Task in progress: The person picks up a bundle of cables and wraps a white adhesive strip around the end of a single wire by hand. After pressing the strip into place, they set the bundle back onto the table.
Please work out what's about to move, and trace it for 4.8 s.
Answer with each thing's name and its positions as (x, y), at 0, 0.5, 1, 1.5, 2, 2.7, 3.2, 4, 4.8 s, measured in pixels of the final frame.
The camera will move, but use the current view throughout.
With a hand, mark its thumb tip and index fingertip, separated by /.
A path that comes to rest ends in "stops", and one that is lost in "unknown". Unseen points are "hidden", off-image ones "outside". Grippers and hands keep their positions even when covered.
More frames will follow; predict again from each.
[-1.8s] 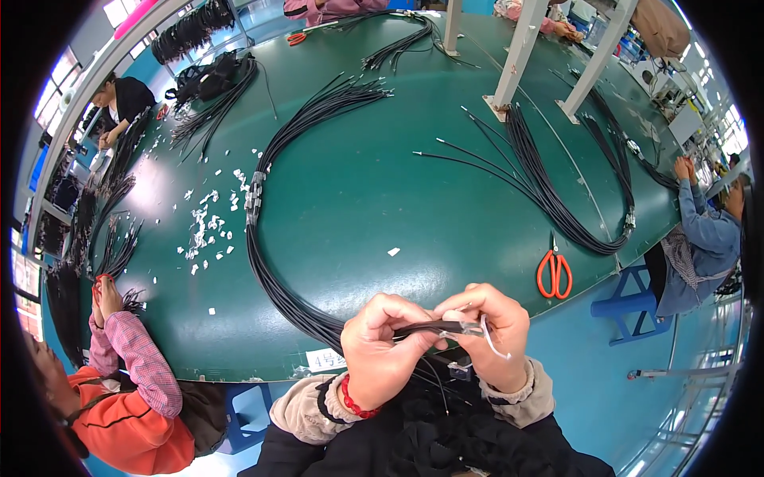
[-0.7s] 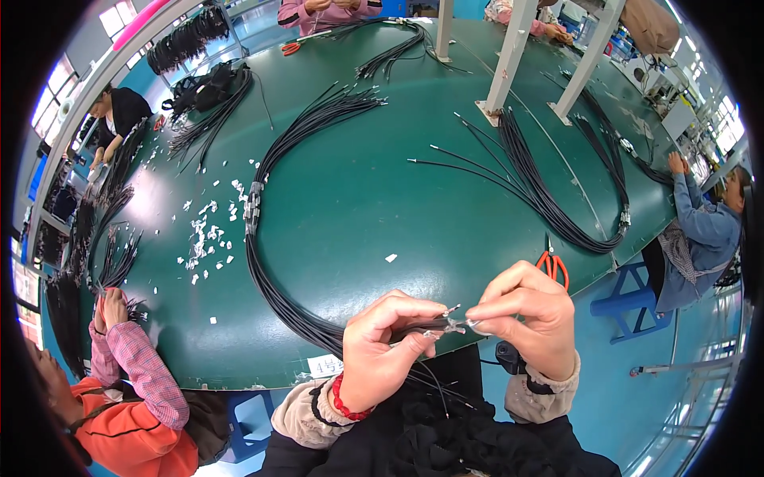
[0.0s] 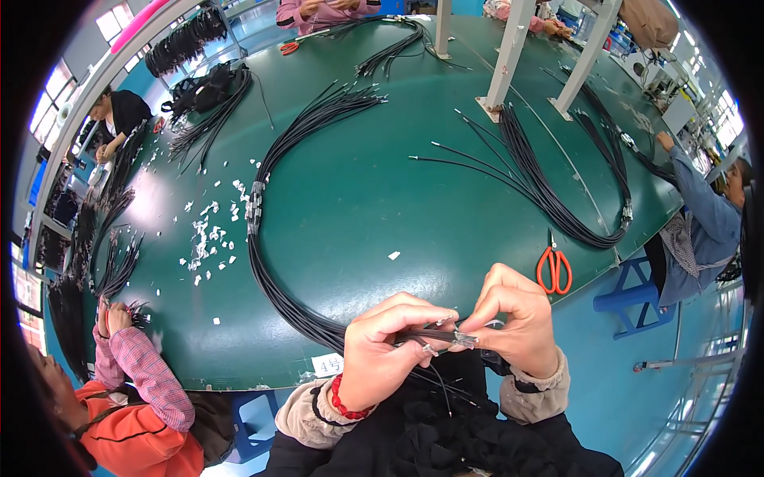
bundle of black cables: (430, 334) (423, 328) (427, 314) (391, 326) (383, 346) (381, 353) (356, 363) outside (212, 392)
white adhesive strip: (492, 324) (472, 351) (488, 338) (445, 364) (422, 370) (436, 348) (398, 387) hidden (231, 418)
left hand: (429, 337)/(446, 317) (438, 329)/(436, 325) (444, 322)/(448, 308) (411, 332)/(403, 315) (395, 344)/(383, 324) (388, 347)/(377, 335) (370, 354)/(359, 346) outside (228, 394)/(208, 379)
right hand: (451, 345)/(469, 327) (450, 336)/(455, 314) (470, 317)/(474, 306) (433, 344)/(441, 330) (401, 346)/(408, 333) (399, 340)/(403, 330) (382, 350)/(382, 340) outside (229, 390)/(215, 386)

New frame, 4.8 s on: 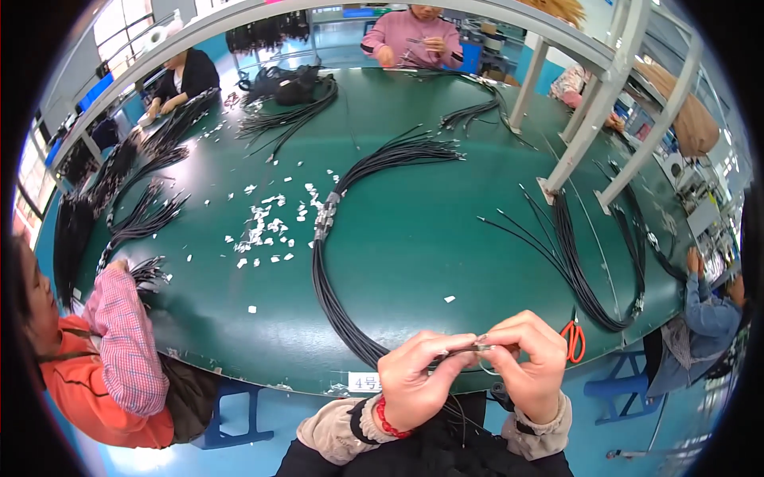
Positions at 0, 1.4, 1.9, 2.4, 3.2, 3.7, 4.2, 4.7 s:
bundle of black cables: (454, 352) (505, 333) (515, 337) (520, 336) (537, 340) (546, 352) (551, 357) (540, 359)
white adhesive strip: (486, 368) (566, 328) (559, 321) (560, 324) (585, 328) (594, 342) (602, 351) (599, 349)
left hand: (466, 354)/(466, 336) (512, 336)/(511, 318) (521, 337)/(524, 321) (525, 337)/(531, 318) (550, 342)/(546, 331) (562, 353)/(555, 345) (563, 361)/(557, 351) (543, 358)/(553, 348)
right hand: (486, 344)/(488, 338) (528, 339)/(538, 325) (532, 330)/(541, 318) (539, 329)/(546, 318) (554, 338)/(567, 328) (561, 350)/(573, 339) (567, 361)/(577, 347) (566, 353)/(578, 344)

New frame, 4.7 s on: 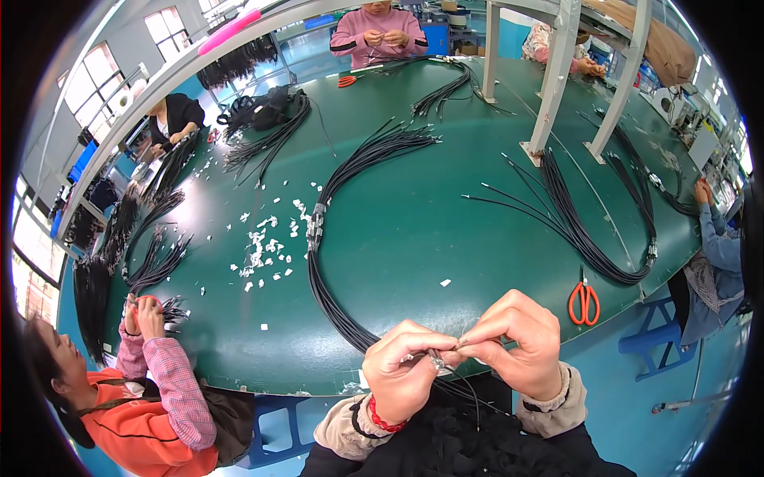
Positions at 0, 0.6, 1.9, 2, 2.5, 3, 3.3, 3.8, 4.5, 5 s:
bundle of black cables: (427, 353) (426, 352) (445, 344) (439, 342) (443, 345) (475, 340) (491, 340) (514, 339) (561, 344) (554, 347)
white adhesive strip: (504, 341) (496, 344) (493, 348) (492, 348) (514, 332) (536, 315) (553, 325) (565, 331) (627, 327) (618, 331)
left hand: (445, 350)/(448, 341) (453, 350)/(445, 337) (462, 334)/(463, 325) (465, 336)/(464, 326) (471, 347)/(468, 339) (494, 351)/(497, 344) (508, 341)/(511, 330) (532, 345)/(529, 331) (556, 345)/(562, 338) (552, 351)/(558, 348)
right hand: (459, 347)/(467, 337) (454, 345)/(465, 337) (474, 331)/(478, 324) (476, 332)/(479, 324) (475, 339)/(480, 332) (502, 349)/(511, 320) (514, 345)/(535, 320) (533, 349)/(557, 320) (575, 356)/(622, 313) (569, 359)/(611, 317)

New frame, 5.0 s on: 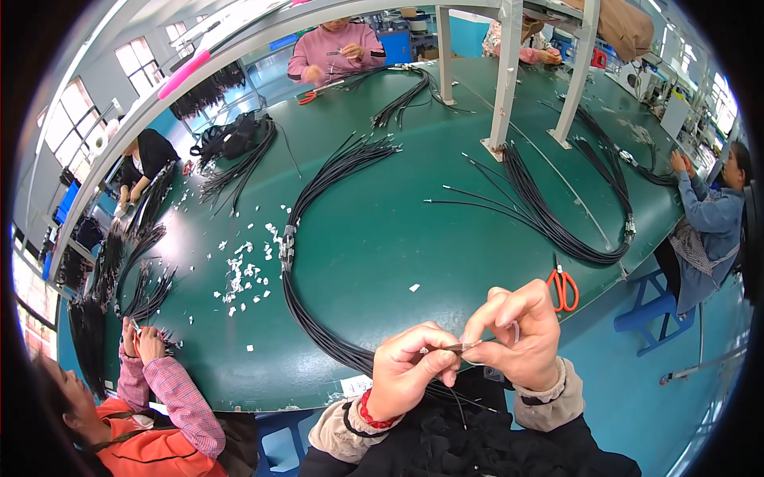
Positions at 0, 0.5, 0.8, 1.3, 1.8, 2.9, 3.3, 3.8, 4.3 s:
bundle of black cables: (444, 348) (435, 340) (437, 336) (436, 333) (438, 338) (432, 344) (433, 347) (425, 344) (422, 337)
white adhesive strip: (516, 330) (471, 357) (476, 360) (484, 361) (486, 361) (496, 329) (481, 358) (502, 338) (495, 329)
left hand: (450, 352)/(458, 349) (442, 345)/(438, 331) (444, 341)/(442, 322) (445, 339)/(444, 323) (444, 343)/(443, 326) (448, 342)/(443, 328) (441, 343)/(439, 334) (442, 338)/(446, 323) (437, 340)/(432, 327)
right hand: (458, 360)/(504, 316) (459, 346)/(475, 318) (462, 346)/(468, 328) (463, 339)/(468, 324) (460, 355)/(478, 339) (457, 335)/(463, 323) (456, 340)/(460, 325) (459, 338)/(477, 328) (442, 337)/(455, 321)

